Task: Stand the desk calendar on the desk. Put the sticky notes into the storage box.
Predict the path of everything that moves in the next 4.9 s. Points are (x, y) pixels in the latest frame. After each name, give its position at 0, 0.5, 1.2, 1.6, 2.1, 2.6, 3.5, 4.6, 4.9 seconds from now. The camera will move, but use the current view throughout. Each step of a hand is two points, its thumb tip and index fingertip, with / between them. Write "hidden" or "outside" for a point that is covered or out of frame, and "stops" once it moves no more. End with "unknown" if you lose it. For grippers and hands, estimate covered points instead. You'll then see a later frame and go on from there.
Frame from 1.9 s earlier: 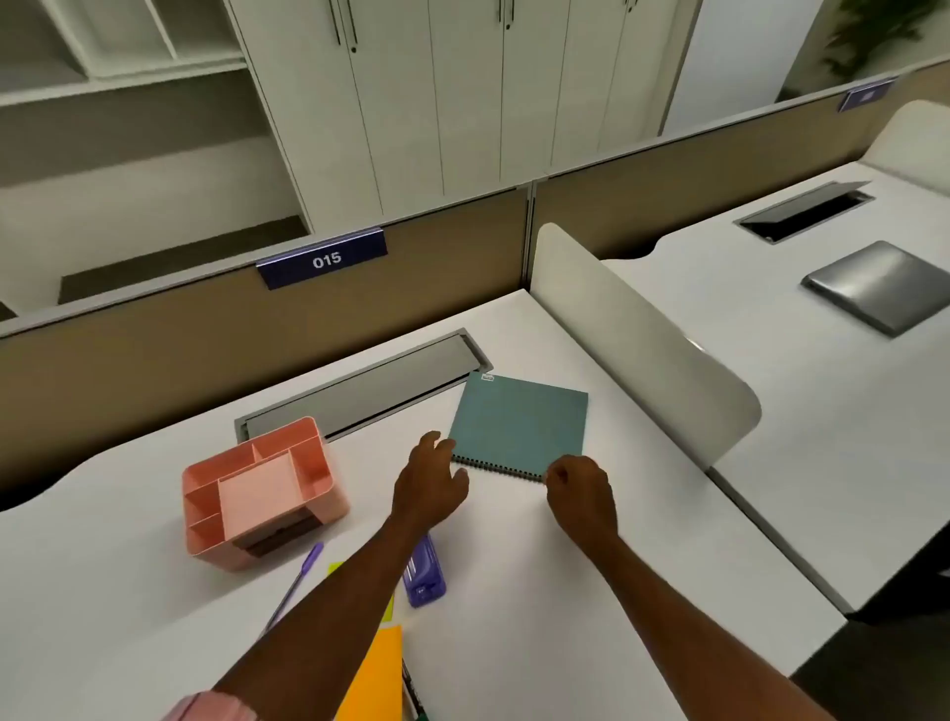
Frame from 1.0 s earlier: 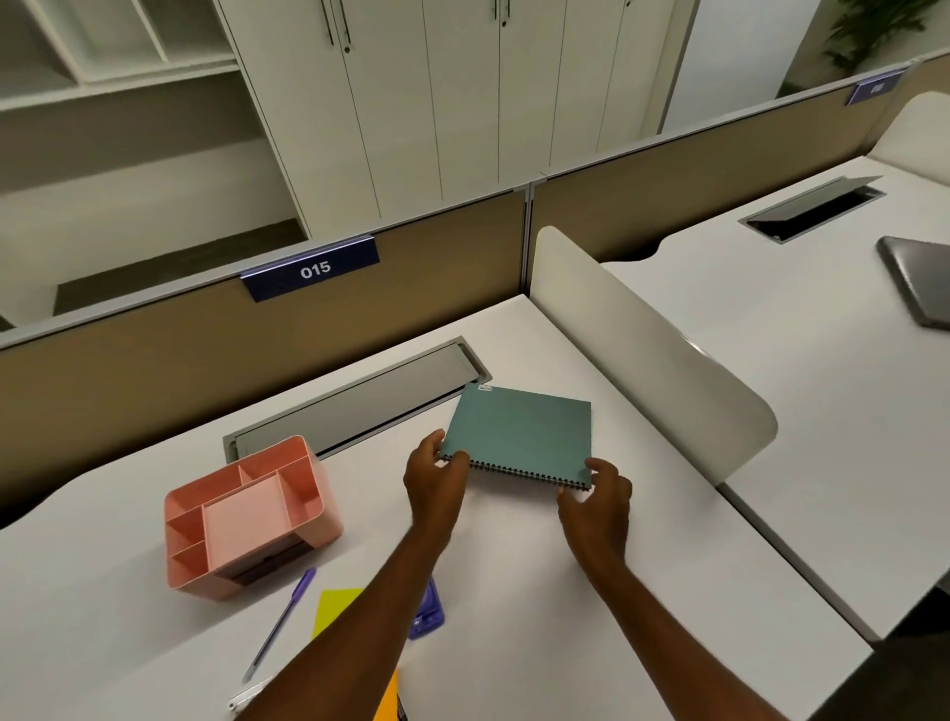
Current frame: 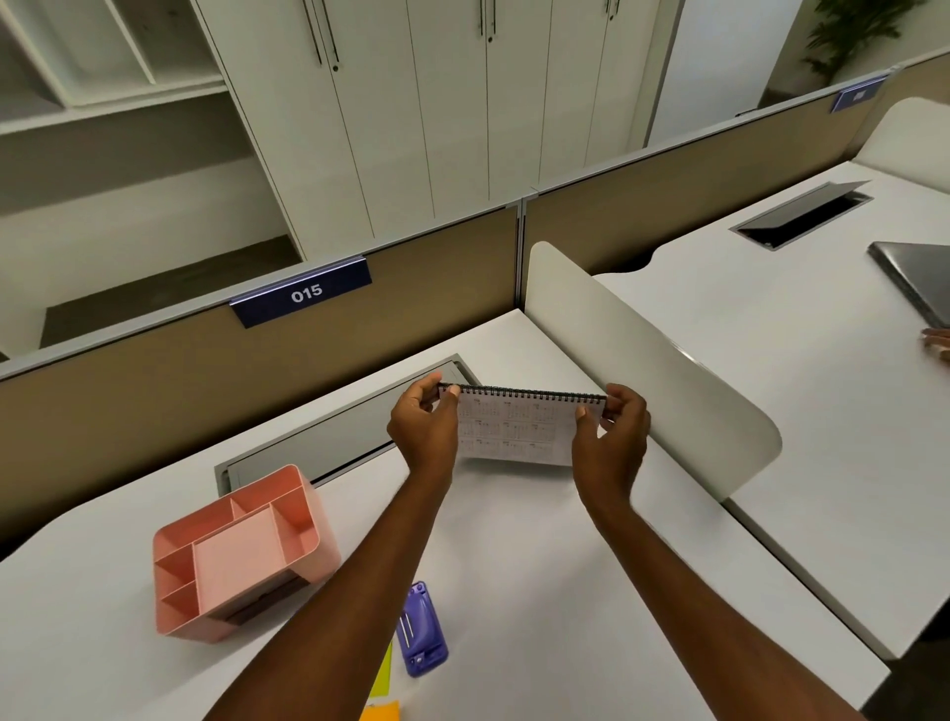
orange sticky notes: (382, 712) (382, 712) (382, 712) (382, 712) (382, 712) (382, 712) outside (280, 537) (257, 491)
left hand: (450, 390)/(436, 376) (459, 382)/(440, 375) (480, 440)/(469, 423) (463, 468)/(463, 435) (425, 493)/(417, 466) (408, 526)/(398, 491) outside/(321, 710) (197, 563)/(188, 549) (180, 522)/(180, 510)
right hand: (587, 409)/(609, 390) (586, 412)/(606, 395) (550, 495)/(561, 452) (549, 498)/(563, 453) (567, 493)/(570, 459) (601, 522)/(603, 496) outside/(393, 710) (265, 527)/(269, 511) (257, 483)/(254, 479)

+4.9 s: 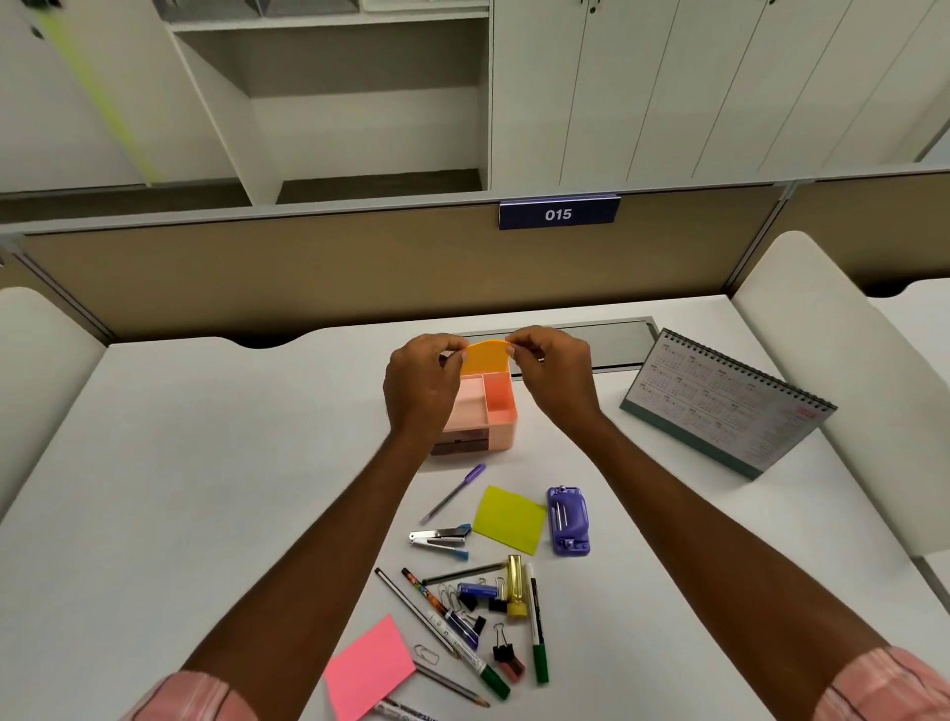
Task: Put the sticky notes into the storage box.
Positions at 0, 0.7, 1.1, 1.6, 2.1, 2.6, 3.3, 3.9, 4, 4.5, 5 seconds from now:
pink sticky notes: (368, 669) (368, 669) (368, 669) (368, 669) (368, 669) (379, 661) (389, 658) (421, 574) (431, 565) (462, 449) (475, 412)
left hand: (460, 352)/(462, 343) (461, 349)/(463, 345) (461, 363)/(459, 357) (465, 368)/(461, 364) (425, 444)/(432, 422) (381, 646)/(371, 597) (375, 650)/(369, 636) (407, 568)/(399, 553) (419, 560)/(410, 547) (464, 458)/(464, 451) (447, 403)/(445, 395)
right hand: (514, 347)/(512, 343) (510, 351)/(509, 350) (504, 366)/(506, 361) (503, 374)/(505, 357) (503, 415)/(501, 399) (439, 561)/(434, 549) (415, 625)/(409, 607) (453, 553)/(451, 552) (461, 539)/(459, 538) (457, 485)/(462, 437) (492, 400)/(483, 383)

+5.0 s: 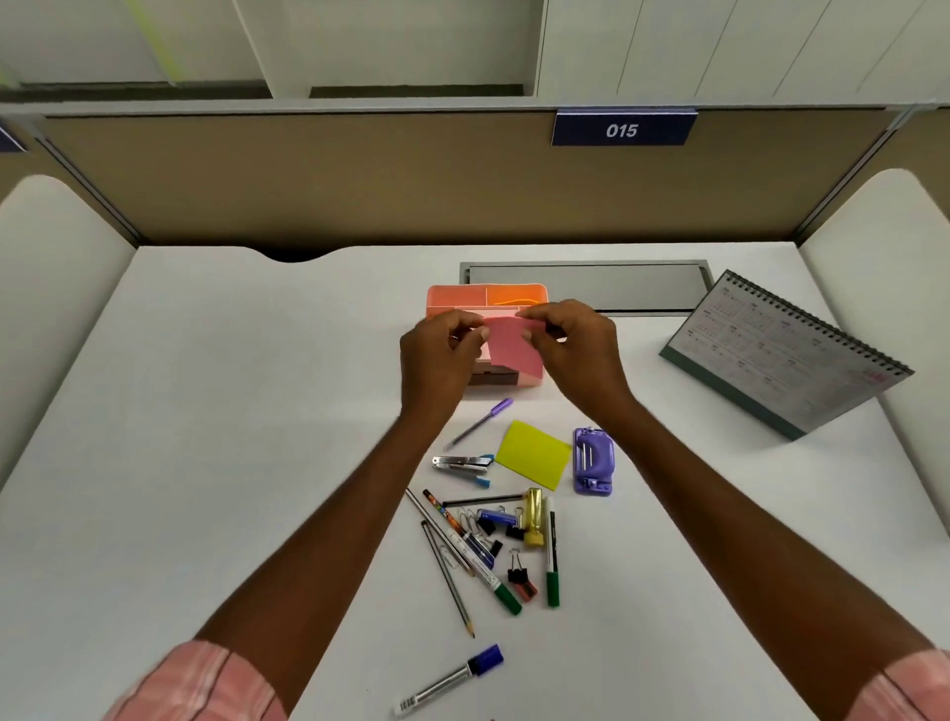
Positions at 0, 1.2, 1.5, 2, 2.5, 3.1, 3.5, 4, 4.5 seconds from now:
pink sticky notes: (511, 345) (515, 295) stops
yellow sticky notes: (533, 453) (533, 453) (533, 453) (533, 453) (518, 449) (518, 445) (524, 434) (527, 373) (520, 283)
left hand: (484, 332)/(482, 323) (498, 277)/(496, 281) (502, 289)/(494, 289) (502, 304)/(496, 299) (511, 407)/(515, 408) (509, 430)/(509, 411) (511, 411)/(508, 402) (505, 357)/(499, 352) (494, 273)/(494, 265)
right hand: (532, 332)/(524, 314) (530, 284)/(524, 287) (537, 301)/(530, 307) (542, 300)/(548, 276) (511, 473)/(533, 429) (524, 457)/(526, 434) (520, 442)/(519, 412) (539, 353)/(531, 329) (551, 272)/(544, 261)

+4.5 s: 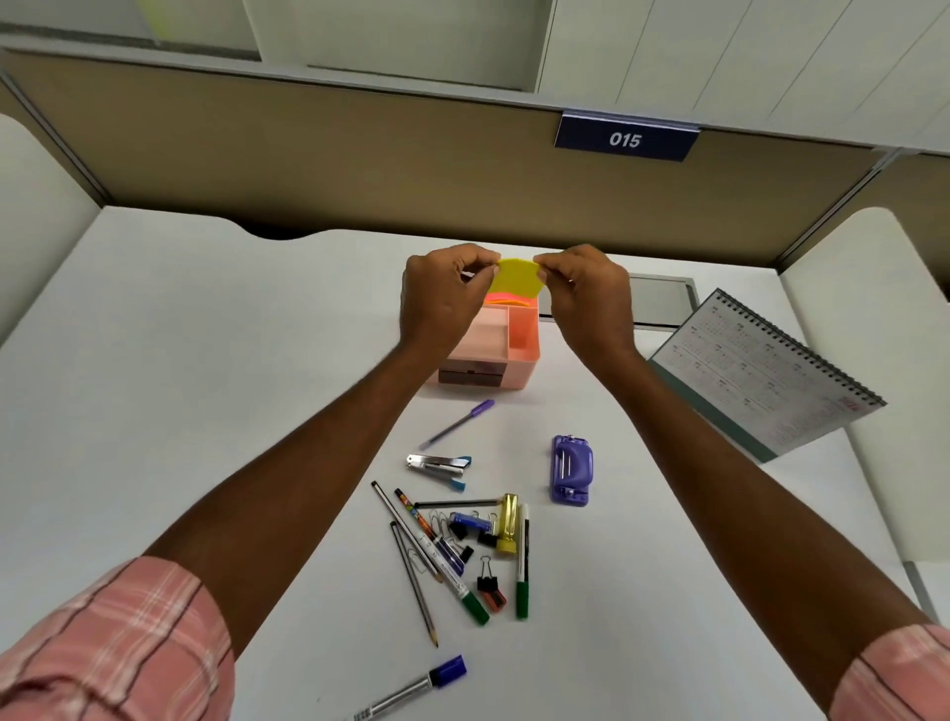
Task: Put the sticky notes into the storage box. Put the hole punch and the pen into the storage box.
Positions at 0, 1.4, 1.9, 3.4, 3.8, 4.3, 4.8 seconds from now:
purple hole punch: (572, 470) (572, 470) (572, 470) (517, 455) (515, 458) (522, 410) (531, 337)
left hand: (490, 265)/(490, 257) (483, 285)/(479, 286) (482, 349)/(484, 343) (503, 428)/(510, 440) (495, 444)/(502, 437) (500, 382)/(505, 395) (520, 308)/(514, 325)
right hand: (548, 270)/(542, 258) (523, 296)/(523, 300) (538, 358)/(537, 341) (524, 442)/(522, 421) (517, 442)/(531, 422) (516, 406)/(516, 373) (533, 338)/(526, 310)

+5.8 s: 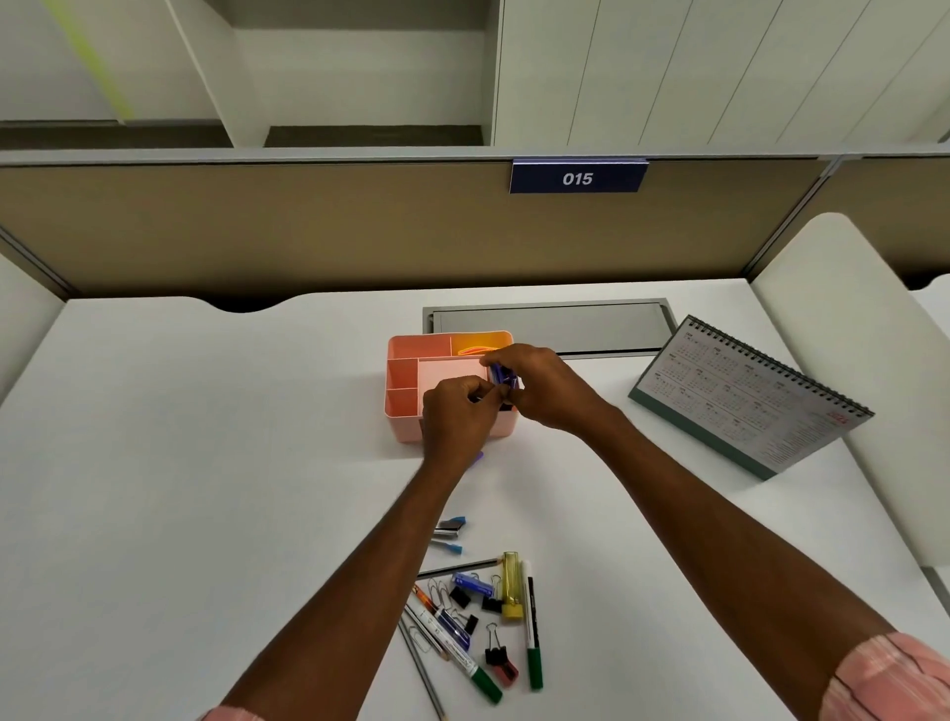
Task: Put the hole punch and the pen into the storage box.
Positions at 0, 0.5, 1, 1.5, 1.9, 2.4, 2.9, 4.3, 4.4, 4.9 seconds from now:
purple pen: (458, 483) (458, 483) (458, 483) (458, 483) (455, 488) (456, 484) (459, 484) (517, 359) (512, 368) (508, 375)
left hand: (500, 382)/(494, 389) (497, 392)/(490, 394) (486, 395)/(486, 388) (458, 418)/(459, 406) (425, 486)/(434, 480) (433, 494)/(435, 499) (435, 508)/(439, 500) (436, 592)/(446, 592) (433, 600)/(443, 599) (425, 627)/(436, 611)
right hand: (506, 399)/(485, 362) (509, 412)/(488, 375) (501, 400)/(491, 367) (495, 414)/(491, 368) (501, 424)/(496, 370) (514, 478)/(516, 431) (498, 518)/(497, 479) (536, 331)/(531, 323) (525, 338)/(523, 328) (516, 347)/(515, 345)

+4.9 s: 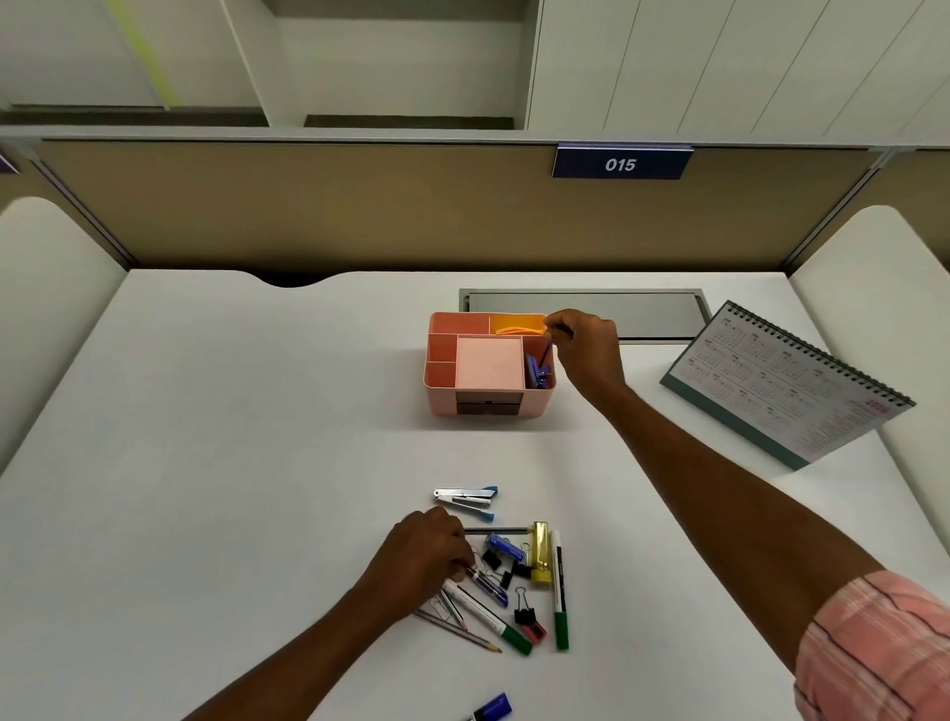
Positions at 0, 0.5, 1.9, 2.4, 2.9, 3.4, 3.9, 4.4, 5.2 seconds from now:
orange and blue patterned pen: (478, 577) (488, 566) (555, 369) (537, 331) (529, 336) stops
small silver and blue stapler: (466, 501) (466, 501) (466, 501) (466, 501) (466, 501) (466, 501) (466, 501) (475, 503) (480, 411)
left hand: (458, 585)/(468, 571) (471, 571)/(483, 558) (513, 448)/(496, 415) (488, 481)/(476, 450) (466, 488)/(462, 465) (457, 487)/(454, 467) (464, 503)/(465, 480) (466, 503)/(468, 478) (472, 434)/(466, 406)
right hand: (554, 325)/(553, 324) (554, 327)/(552, 323) (571, 349)/(568, 333) (540, 317)/(531, 306) (529, 332)/(524, 324) (523, 329)/(519, 320) (534, 339)/(532, 319) (520, 441)/(514, 417) (494, 414)/(489, 385)

